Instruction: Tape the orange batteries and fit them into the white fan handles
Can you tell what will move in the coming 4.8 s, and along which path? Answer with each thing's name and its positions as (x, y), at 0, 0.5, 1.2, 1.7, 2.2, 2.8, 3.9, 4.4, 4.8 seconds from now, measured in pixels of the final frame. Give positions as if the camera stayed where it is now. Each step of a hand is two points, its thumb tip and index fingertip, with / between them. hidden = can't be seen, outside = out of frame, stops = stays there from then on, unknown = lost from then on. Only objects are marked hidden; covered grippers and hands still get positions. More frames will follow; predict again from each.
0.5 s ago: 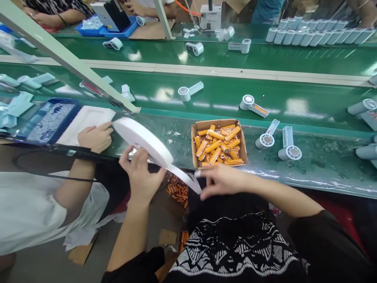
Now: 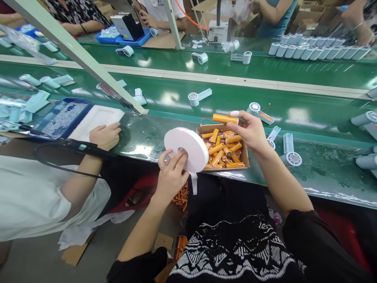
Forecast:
white foam tape roll: (186, 150) (197, 150) (218, 159) (169, 148) (180, 136) (180, 136) (168, 150) (171, 148) (200, 151)
orange battery: (225, 119) (220, 140) (263, 133) (288, 144) (316, 157) (227, 105) (236, 104) stops
orange battery: hidden hidden hidden hidden hidden hidden hidden (243, 132) (229, 150)
white handheld fan: (199, 97) (199, 97) (199, 97) (199, 97) (216, 93) (219, 108) (231, 106) stops
left hand: (182, 166)/(188, 154) (188, 165)/(199, 155) (229, 185)/(229, 176) (184, 151)/(181, 136) (218, 104)/(215, 100) (215, 100)/(217, 103) (169, 164)/(168, 155) (178, 168)/(172, 153) (205, 167)/(204, 156)
right hand: (224, 125)/(224, 116) (228, 142)/(228, 141) (266, 131)/(266, 124) unknown

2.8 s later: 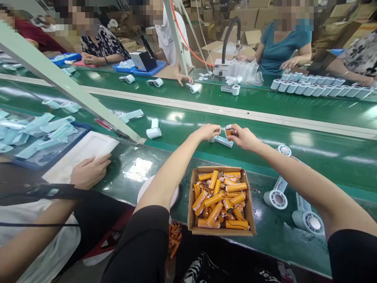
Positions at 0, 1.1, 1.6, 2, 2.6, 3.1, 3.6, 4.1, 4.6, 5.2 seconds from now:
white foam tape roll: (157, 193) (157, 194) (156, 208) (191, 223) (200, 220) (152, 192) stops
orange battery: (230, 133) (239, 132) stops
orange battery: hidden hidden (250, 198) (234, 237) (256, 208) (359, 216) (374, 221) (323, 169) (295, 163) hidden
white handheld fan: (220, 139) (234, 135) stops
white handheld fan: (277, 194) (277, 194) (277, 194) (277, 194) (277, 194) (277, 194) (279, 184) (283, 165) (282, 164) (289, 163)
left hand: (217, 133)/(219, 135) (156, 210)/(158, 195) (164, 228)/(159, 207) (198, 234)/(197, 225) (219, 233)/(203, 219) (221, 200)/(219, 183) (278, 201)/(274, 185) (267, 161)/(268, 161) (276, 157)/(276, 157) (281, 156)/(283, 150)
right hand: (229, 137)/(225, 130) (248, 204)/(241, 193) (240, 205)/(245, 181) (229, 227)/(234, 216) (259, 215)/(259, 191) (356, 231)/outside outside (319, 173)/(330, 164) (290, 169)/(290, 162) unknown

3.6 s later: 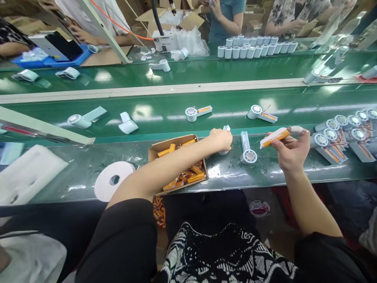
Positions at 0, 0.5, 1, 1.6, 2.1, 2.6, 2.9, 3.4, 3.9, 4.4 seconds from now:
white foam tape roll: (114, 181) (114, 181) (114, 181) (114, 181) (116, 178) (108, 188) (94, 197) (120, 191) (102, 191) (136, 187)
orange battery: (275, 138) (250, 118) (239, 122) hidden hidden (276, 113) stops
white handheld fan: (226, 138) (229, 124) (230, 125) (236, 118) (239, 111) (269, 109) stops
left hand: (229, 152)/(227, 141) (219, 124)/(222, 124) (227, 119)/(228, 120) (225, 115)/(228, 110) (125, 185)/(123, 177) (124, 207)/(111, 199) (120, 212)/(105, 204) (138, 210)/(124, 195) (128, 211)/(108, 194) (147, 205)/(141, 190)
right hand: (270, 142)/(287, 135) (246, 118)/(255, 109) (237, 124)/(236, 120) unknown

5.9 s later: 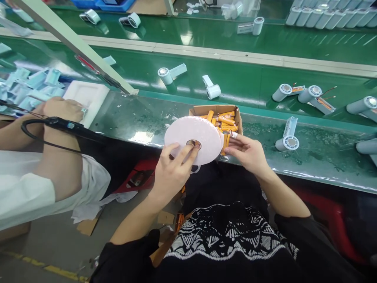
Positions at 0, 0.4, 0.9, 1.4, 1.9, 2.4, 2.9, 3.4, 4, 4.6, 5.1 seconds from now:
white foam tape roll: (193, 141) (202, 144) (181, 131) (158, 135) (158, 135) (158, 135) (158, 135) (158, 135) (156, 134) (161, 131) (144, 136)
orange battery: (226, 141) (245, 141) (294, 132) (338, 150) (343, 146) (303, 148) (289, 151) (293, 129) (296, 105) (334, 96) (334, 96)
white handheld fan: (288, 136) (288, 136) (288, 136) (288, 136) (289, 146) (283, 146) (278, 148) (276, 147) (289, 97) (328, 89) (328, 89)
left hand: (186, 160)/(200, 147) (218, 161)/(211, 149) (198, 150)/(186, 134) (245, 149)/(245, 139) (274, 146)/(275, 147) (272, 145)/(271, 146) (284, 136)/(279, 136) (284, 135)/(280, 133) (165, 126)/(165, 127) (166, 152)/(162, 141) (171, 158)/(148, 140)
right hand: (223, 152)/(225, 137) (239, 141)/(246, 136) (292, 136)/(298, 126) (330, 149)/(357, 147) (332, 148)/(359, 140) (295, 150)/(301, 145) (287, 153)/(287, 149) (273, 151)/(273, 147) (292, 105)/(291, 107) (237, 144)/(233, 131) (216, 149)/(216, 140)

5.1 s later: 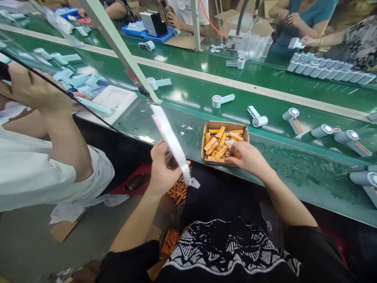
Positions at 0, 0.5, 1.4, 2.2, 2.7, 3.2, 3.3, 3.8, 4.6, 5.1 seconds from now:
white foam tape roll: (169, 139) (198, 145) (213, 156) (175, 139) (175, 139) (175, 139) (175, 139) (175, 139) (177, 140) (176, 144)
orange battery: hidden (243, 145) (261, 150) (341, 171) (354, 162) (309, 129) (309, 130) (305, 127) (299, 120) (299, 120)
white handheld fan: (257, 117) (257, 117) (257, 117) (257, 117) (294, 130) (292, 132) (291, 132) (290, 131) (290, 121) (290, 121)
left hand: (186, 162)/(171, 143) (194, 163)/(200, 149) (224, 171)/(220, 157) (259, 132)/(255, 125) (276, 135)/(278, 132) (285, 128)/(284, 128) (285, 127)/(285, 127) (288, 128)/(288, 128) (195, 134)/(194, 129) (176, 158)/(178, 149)
right hand: (224, 160)/(225, 152) (249, 141)/(244, 135) (246, 156)/(259, 146) (324, 175)/(334, 177) (324, 168)/(332, 166) (296, 135)/(296, 129) (296, 137)/(293, 131) (285, 139)/(284, 135) (279, 164)/(277, 163) (206, 177)/(202, 164)

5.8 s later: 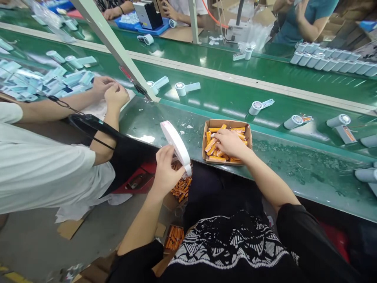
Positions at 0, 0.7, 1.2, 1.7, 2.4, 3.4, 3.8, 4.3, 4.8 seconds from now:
white foam tape roll: (176, 145) (188, 146) (193, 147) (204, 144) (206, 142) (168, 137) stops
orange battery: hidden (212, 150) (231, 149) (239, 149) (303, 116) (345, 176) (317, 114) (299, 120) (300, 121)
white handheld fan: (260, 106) (260, 106) (260, 106) (260, 106) hidden (283, 117) (287, 121) (288, 121) (292, 115)
left hand: (186, 162)/(178, 147) (192, 166)/(189, 150) (186, 162)/(197, 151) (196, 158)/(211, 147) (220, 158)/(211, 145) (275, 121)/(277, 120) (271, 125)/(273, 124) (283, 117)/(282, 119) (283, 120)/(282, 118)
right hand: (218, 142)/(213, 139) (212, 150)/(208, 148) (224, 151)/(225, 144) (229, 151)/(229, 149) (295, 118)/(300, 110) (338, 175)/(346, 174) (309, 116)/(313, 108) (292, 121)/(295, 121) (292, 108)/(295, 112)

